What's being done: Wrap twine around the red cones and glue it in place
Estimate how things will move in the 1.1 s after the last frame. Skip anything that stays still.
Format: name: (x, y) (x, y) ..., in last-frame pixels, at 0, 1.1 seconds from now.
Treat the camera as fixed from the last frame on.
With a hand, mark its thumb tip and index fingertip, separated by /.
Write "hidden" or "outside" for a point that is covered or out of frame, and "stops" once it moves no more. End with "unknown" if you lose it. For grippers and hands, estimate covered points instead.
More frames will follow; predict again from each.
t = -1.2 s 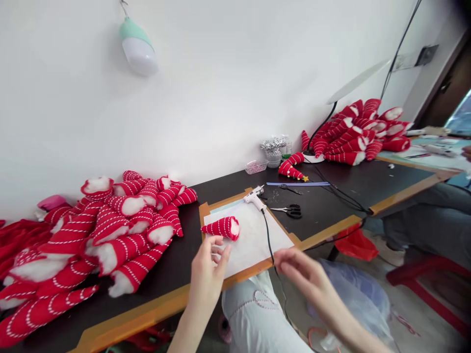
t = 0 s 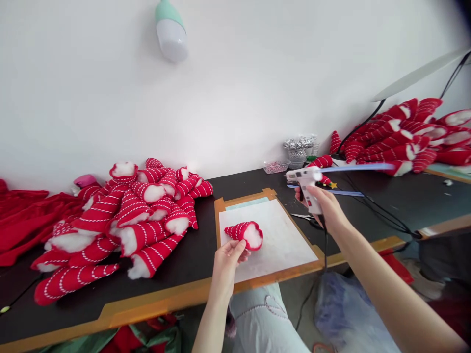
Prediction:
red cone wrapped in white twine: (245, 234) (258, 256)
white hot glue gun: (307, 180) (296, 267)
left hand: (248, 241)/(245, 246) (274, 290)/(265, 288)
right hand: (300, 189)/(295, 192) (268, 278)/(273, 277)

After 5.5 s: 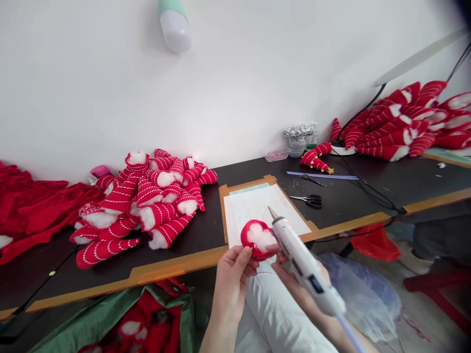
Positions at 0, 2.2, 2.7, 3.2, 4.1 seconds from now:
red cone wrapped in white twine: (258, 240) (257, 272) (257, 271) (256, 271) (269, 294)
white hot glue gun: (305, 265) (308, 293) (305, 289) (304, 288) (297, 244)
left hand: (252, 247)/(250, 253) (244, 241)/(238, 259) (243, 240)/(237, 257) (240, 240)/(236, 257) (251, 251)/(244, 261)
right hand: (274, 265)/(276, 266) (283, 302)/(283, 283) (283, 300)/(284, 283) (280, 300)/(283, 290) (264, 252)/(274, 253)

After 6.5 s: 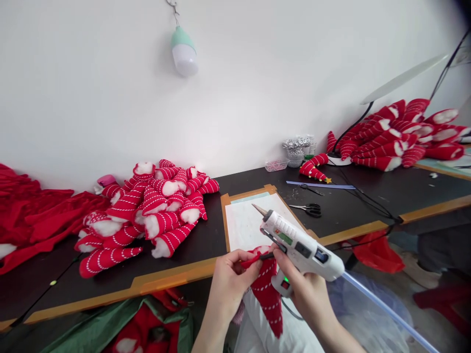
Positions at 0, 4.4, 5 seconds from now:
red cone wrapped in white twine: (266, 287) (221, 210) (223, 209)
white hot glue gun: (300, 247) (258, 215) (262, 211)
left hand: (264, 261)/(257, 267) (205, 177)/(212, 180) (204, 178)/(214, 182)
right hand: (273, 249)/(272, 257) (239, 223)/(244, 215) (241, 218)/(248, 211)

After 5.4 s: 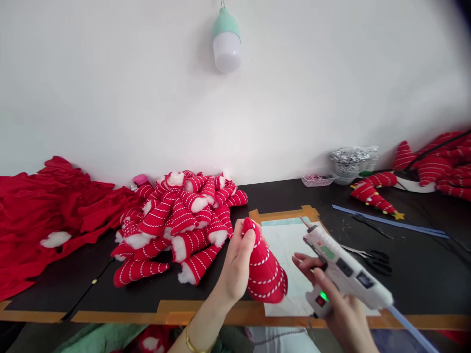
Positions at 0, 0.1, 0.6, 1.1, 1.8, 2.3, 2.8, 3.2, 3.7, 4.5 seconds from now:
red cone wrapped in white twine: (263, 267) (265, 268) (277, 272) (281, 274) (283, 275) (284, 275) (284, 276) (284, 276) (282, 278) (295, 287)
white hot glue gun: (344, 270) (362, 278) (346, 295) (339, 289) (344, 292) (347, 292) (347, 292) (349, 292) (350, 293) (329, 235)
left hand: (253, 229)/(258, 234) (257, 230)/(259, 233) (271, 239)/(273, 239) (276, 239)/(277, 243) (279, 239)/(279, 246) (278, 241)/(280, 246) (278, 242)/(280, 248) (280, 241)/(282, 248) (274, 239)/(281, 241) (290, 246)/(292, 252)
right hand: (312, 271)/(304, 270) (324, 278)/(315, 284) (317, 303)/(311, 299) (316, 325)/(303, 299) (315, 293)/(317, 306) (313, 288)/(315, 303) (313, 289)/(315, 301) (314, 288)/(315, 298) (316, 288)/(317, 301) (297, 244)/(301, 241)

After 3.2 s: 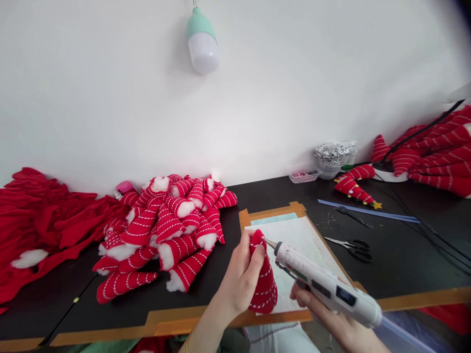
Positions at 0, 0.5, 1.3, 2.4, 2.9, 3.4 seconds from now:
red cone wrapped in white twine: (264, 277) (263, 279) (272, 287) (261, 283) (197, 175) (178, 172)
white hot glue gun: (325, 286) (328, 287) (306, 232) (336, 248) (334, 250) (332, 252)
left hand: (260, 243)/(263, 249) (255, 241)/(264, 242) (270, 247)/(273, 252) (259, 262)/(253, 250) (200, 175)/(212, 177) (248, 227)/(261, 219)
right hand: (293, 287)/(296, 296) (296, 286)/(299, 298) (276, 244)/(282, 240) (314, 244)/(308, 246) unknown

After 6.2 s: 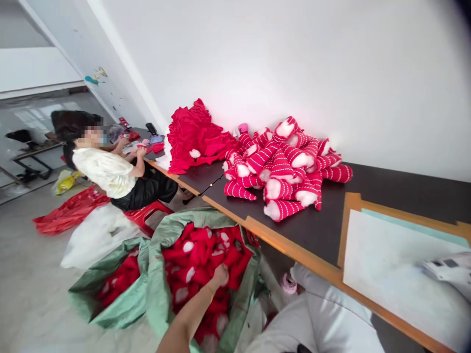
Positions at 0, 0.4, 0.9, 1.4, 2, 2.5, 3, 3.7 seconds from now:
plain red stuffed cone: hidden hidden hidden (363, 262) outside (413, 230) (446, 257) (423, 247)

